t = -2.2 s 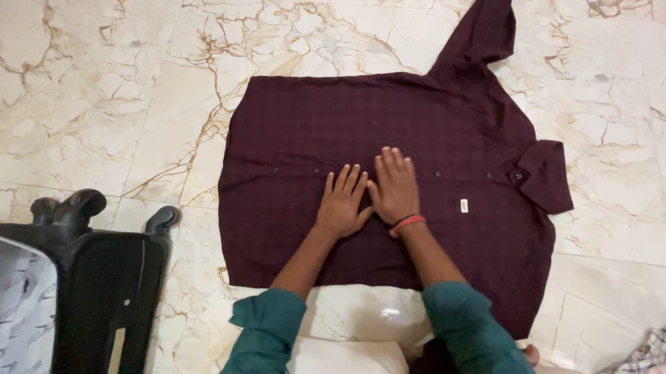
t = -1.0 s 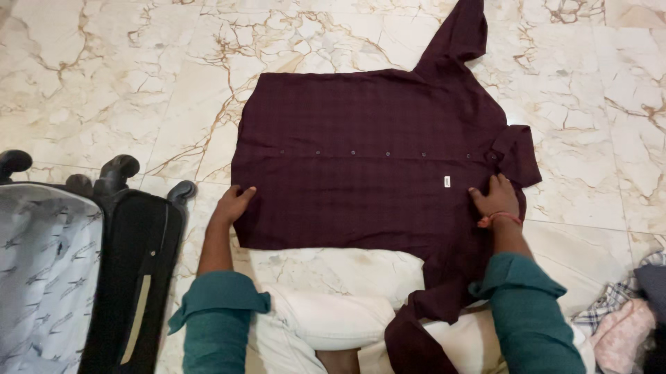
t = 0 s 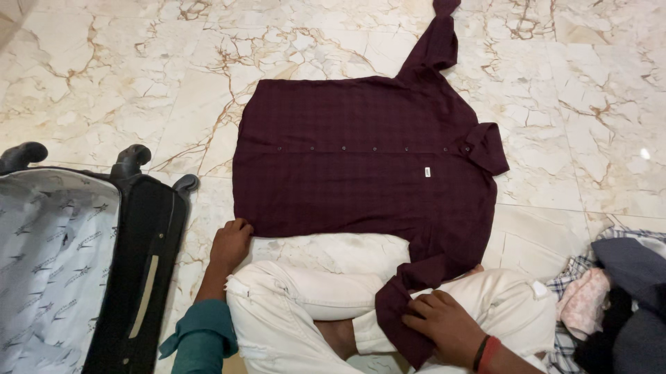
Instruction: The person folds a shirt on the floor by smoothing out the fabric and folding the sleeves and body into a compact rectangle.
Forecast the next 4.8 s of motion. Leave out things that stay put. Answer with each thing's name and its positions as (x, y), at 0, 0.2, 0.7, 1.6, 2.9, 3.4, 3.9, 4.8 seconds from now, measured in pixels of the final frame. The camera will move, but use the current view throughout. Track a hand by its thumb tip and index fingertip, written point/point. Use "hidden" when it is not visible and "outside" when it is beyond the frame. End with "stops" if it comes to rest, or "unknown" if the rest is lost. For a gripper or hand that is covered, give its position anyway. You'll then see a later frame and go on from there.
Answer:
maroon long-sleeved shirt: (367, 155) (366, 153) (375, 196) (384, 216) (358, 135) (358, 113) (358, 112) (355, 197)
left hand: (248, 236)/(250, 231) (239, 232)/(241, 224) (186, 278)/(193, 266) (173, 44)/(170, 41) (260, 126)/(258, 123) (255, 126)/(253, 122) (249, 131)/(247, 126) (241, 178)/(238, 173)
right hand: (426, 345)/(404, 319) (470, 292)/(457, 271) (465, 243)/(457, 224) (487, 107)/(490, 89) (471, 102)/(460, 100) (413, 147)/(416, 144) (404, 139)/(408, 130) (412, 242)/(412, 230)

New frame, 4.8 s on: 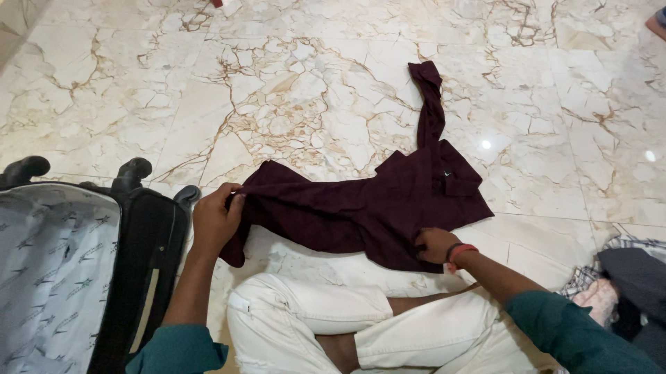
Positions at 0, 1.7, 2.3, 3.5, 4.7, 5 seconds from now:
maroon long-sleeved shirt: (359, 210) (365, 58) (363, 151) (365, 155) (356, 172) (352, 190)
left hand: (243, 195)/(241, 189) (213, 111)/(218, 94) (251, 228)/(244, 220) (279, 140)/(276, 139) (278, 152)/(278, 145) (263, 179)/(268, 166)
right hand: (417, 258)/(418, 244) (561, 103)/(557, 80) (462, 253)/(456, 246) (442, 139)/(450, 130) (409, 118)/(409, 110) (468, 238)/(456, 237)

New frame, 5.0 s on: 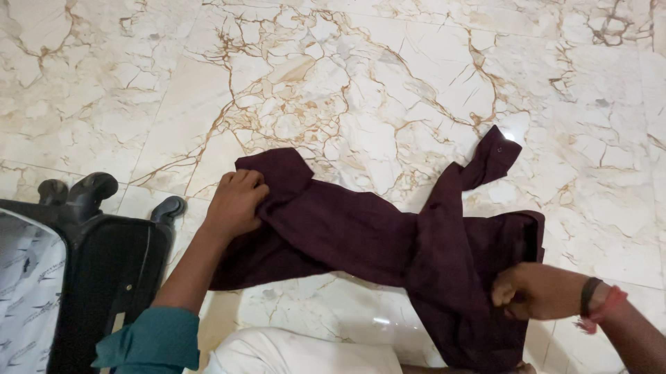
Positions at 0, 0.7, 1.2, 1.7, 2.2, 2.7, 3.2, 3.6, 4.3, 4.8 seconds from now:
maroon long-sleeved shirt: (369, 237) (364, 257) (380, 178) (362, 171) (361, 179) (361, 190) (361, 216) (361, 215) (384, 212) (381, 227)
left hand: (257, 211)/(265, 194) (236, 267)/(242, 254) (243, 106)/(231, 83) (281, 217)/(257, 190) (237, 258)/(236, 245) (233, 286)/(234, 282) (224, 323)/(218, 319) (237, 248)/(221, 226) (254, 263)/(236, 229) (199, 284)/(196, 278)
right hand: (515, 321)/(497, 313) (494, 287)/(500, 275) (583, 84)/(591, 87) (449, 248)/(458, 205) (513, 368)/(499, 335) (600, 303)/(587, 288) outside (501, 237)/(533, 222) (500, 228)/(510, 202) (464, 367)/(444, 355)

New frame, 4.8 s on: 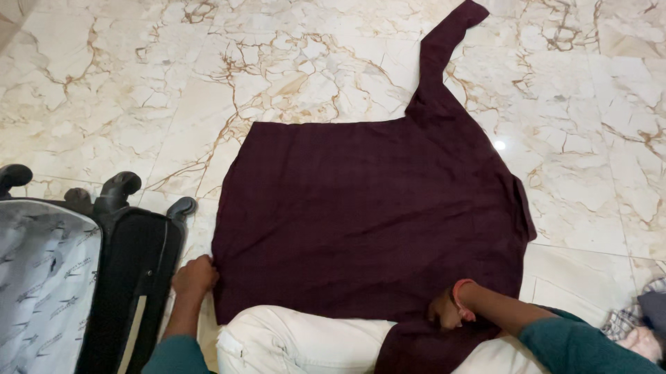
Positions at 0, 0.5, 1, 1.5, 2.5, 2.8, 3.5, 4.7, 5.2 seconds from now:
maroon long-sleeved shirt: (375, 218) (373, 219) (375, 222) (372, 203) (375, 201) (372, 201) (372, 201) (367, 199) (366, 196)
left hand: (211, 269)/(208, 265) (275, 175)/(265, 164) (320, 141)/(307, 131) (332, 135)/(315, 109) (344, 135)/(325, 114) (324, 130)/(301, 113) (281, 152)/(257, 141) (248, 280)/(243, 255) (249, 278)/(247, 272)
right hand: (449, 329)/(433, 324) (463, 148)/(468, 142) (443, 123)/(454, 122) (420, 125)/(436, 100) (387, 128)/(404, 107) (384, 125)/(406, 103) (429, 144)/(448, 126) (398, 224)/(404, 204) (378, 269)/(380, 243)

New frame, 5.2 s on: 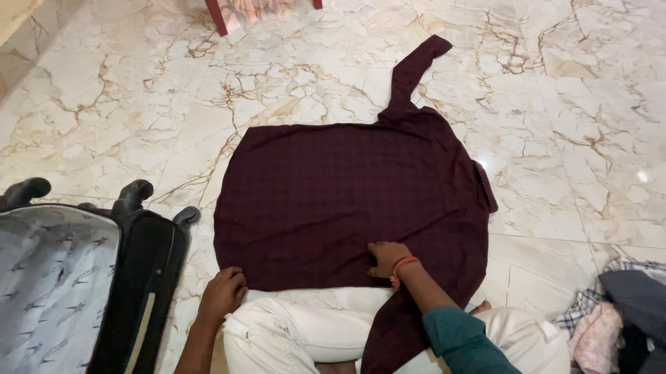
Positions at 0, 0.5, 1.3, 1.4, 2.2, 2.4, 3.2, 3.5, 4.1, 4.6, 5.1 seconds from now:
left hand: (244, 289)/(242, 283) (238, 292)/(238, 288) (313, 272)/(311, 224) (293, 278)/(292, 223) (329, 224)/(323, 198) (307, 213)/(292, 192) (339, 194)/(328, 175) (264, 187)/(242, 175) (300, 163)/(282, 148) (347, 161)/(342, 141) (250, 161)/(230, 149)
right hand: (369, 271)/(370, 249) (381, 286)/(380, 286) (343, 243)/(355, 222) (364, 237)/(377, 217) (329, 216)/(338, 197) (363, 207)/(376, 189) (347, 191)/(356, 173) (414, 179)/(430, 163) (370, 157)/(382, 142) (346, 155)/(349, 140) (398, 147)/(414, 131)

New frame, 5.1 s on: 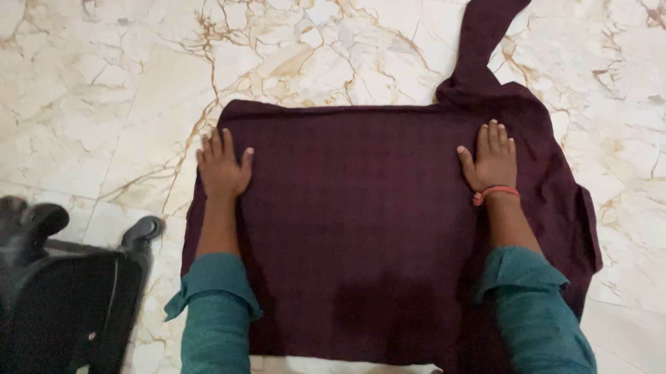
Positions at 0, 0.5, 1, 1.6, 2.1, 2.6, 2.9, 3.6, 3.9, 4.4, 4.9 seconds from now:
maroon long-sleeved shirt: (387, 231) (387, 231) (387, 231) (387, 231) (387, 231) (389, 233) (388, 232) (386, 236) (386, 241) (386, 237) (392, 258)
left hand: (254, 151)/(228, 130) (355, 212)/(339, 184) (276, 236)/(253, 205) (260, 323)/(247, 283) (250, 310)/(226, 276) (248, 308)/(220, 277) (245, 306)/(215, 277) (241, 307)/(210, 279) (242, 309)/(210, 281) (254, 333)/(255, 319) (238, 361)/(236, 341)
right hand: (460, 147)/(486, 124) (363, 213)/(375, 189) (452, 233)/(482, 212) (370, 274)/(393, 247) (461, 264)/(493, 250) (530, 293)/(575, 293) (536, 308)/(559, 306) (470, 304)/(467, 304) (494, 303)/(500, 308) (451, 367)/(455, 359) outside

